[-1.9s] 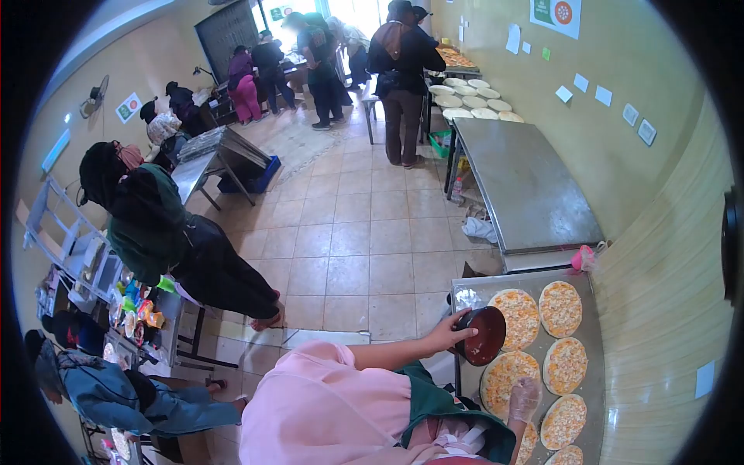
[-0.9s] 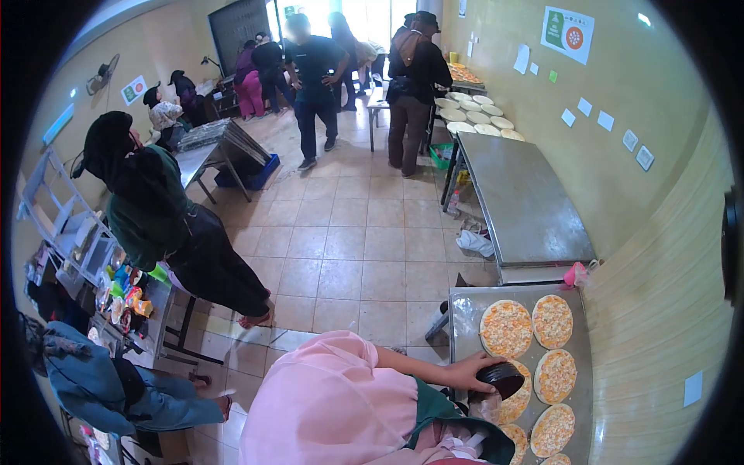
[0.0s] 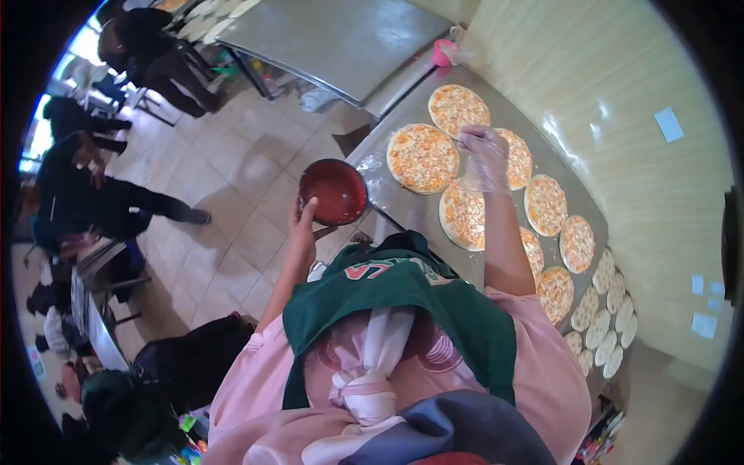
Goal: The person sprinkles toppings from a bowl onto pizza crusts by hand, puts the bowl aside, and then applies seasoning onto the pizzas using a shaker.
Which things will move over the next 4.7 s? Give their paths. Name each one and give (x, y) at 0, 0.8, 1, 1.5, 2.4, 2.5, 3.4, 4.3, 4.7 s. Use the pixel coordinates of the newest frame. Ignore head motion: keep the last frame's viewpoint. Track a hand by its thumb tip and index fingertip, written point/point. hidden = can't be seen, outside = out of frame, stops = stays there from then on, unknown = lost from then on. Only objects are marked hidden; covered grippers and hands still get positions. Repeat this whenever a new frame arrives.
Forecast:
red and black bowl: (334, 192) (385, 152) (437, 151) (514, 231) (408, 75) (408, 74) hidden hidden hidden
left hand: (318, 196)/(309, 187) (367, 146)/(366, 138) (417, 141)/(415, 131) (502, 214)/(498, 204) (403, 81)/(403, 79) (406, 90)/(406, 80) (517, 352)/(527, 347) outside outside
right hand: (463, 133)/(465, 128) (487, 220)/(487, 216) (502, 269)/(504, 266) (522, 330)/(523, 325) (426, 372)/(425, 371) (394, 376)/(393, 375) (256, 340)/(256, 338) (231, 372)/(232, 367) (223, 452)/(223, 451)

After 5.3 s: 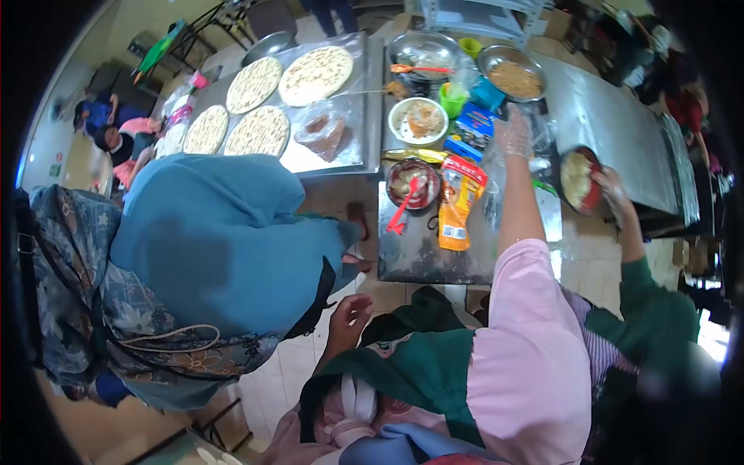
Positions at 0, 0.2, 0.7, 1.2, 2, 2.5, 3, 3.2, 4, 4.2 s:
seasoning shaker with gold cap: (504, 138) (502, 134) (495, 121) (364, 273) (329, 344) (312, 396) outside outside outside outside
left hand: (369, 310)/(366, 298) (372, 293)/(368, 281) (392, 286)/(389, 270) (388, 290)/(359, 262) (353, 336)/(321, 323) (333, 384)/(303, 376) (319, 458)/(291, 463) outside outside outside
right hand: (501, 120)/(511, 107) (504, 134)/(508, 126) (500, 122)/(503, 109) (361, 297)/(353, 267) (320, 349)/(303, 328) (306, 412)/(291, 391) outside/(296, 461) outside outside outside

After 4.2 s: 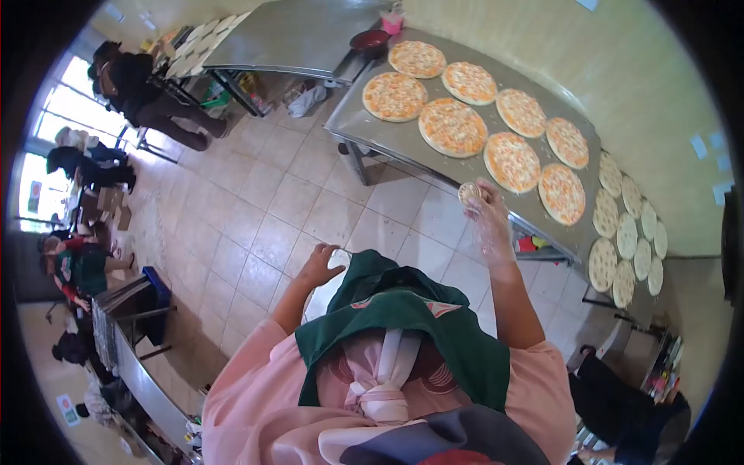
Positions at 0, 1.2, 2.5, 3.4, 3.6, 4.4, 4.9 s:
seasoning shaker with gold cap: (471, 194) (378, 76) (398, 66) (412, 44) (406, 38) (439, 45) (420, 34)
left hand: (343, 270)/(337, 247) (296, 192)/(292, 189) (292, 179)/(288, 179) (299, 163)/(295, 162) (299, 173)/(294, 173) stops
right hand: (474, 199)/(479, 182) (379, 82)/(383, 60) (391, 78)/(397, 55) (406, 53)/(415, 34) (403, 46)/(411, 27) (433, 48)/(447, 37) (415, 40)/(425, 26)

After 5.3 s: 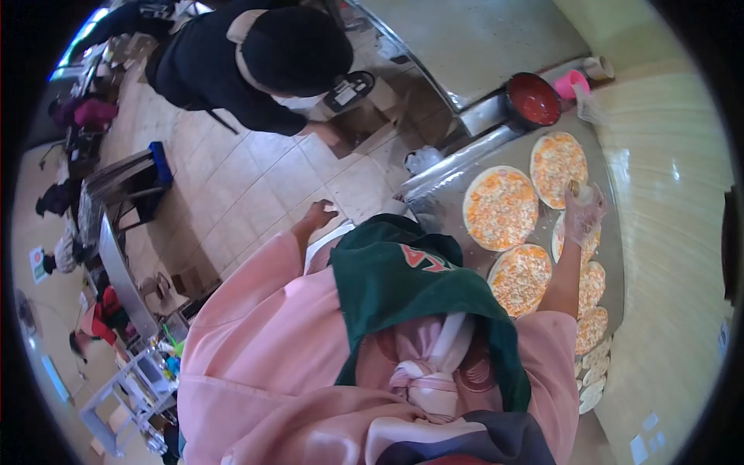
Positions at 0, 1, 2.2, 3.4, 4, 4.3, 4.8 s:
seasoning shaker with gold cap: (580, 192) (592, 273) hidden (587, 251) (591, 253) (592, 264) (608, 269)
small plastic bag of herbs: hidden (328, 136) (328, 136) (328, 136) (343, 157) (373, 135) (358, 159)
left hand: (337, 212)/(331, 203) (351, 208)/(345, 199) (334, 206)/(327, 198) (311, 208)/(295, 187) (329, 161)/(326, 132) (359, 133)/(367, 115) (365, 156)/(368, 148)
right hand: (573, 189)/(600, 190) (588, 267)/(606, 261) (596, 244)/(606, 246) (580, 244)/(603, 240) (596, 246)/(605, 248) (596, 256)/(606, 259) (606, 261)/(614, 275)

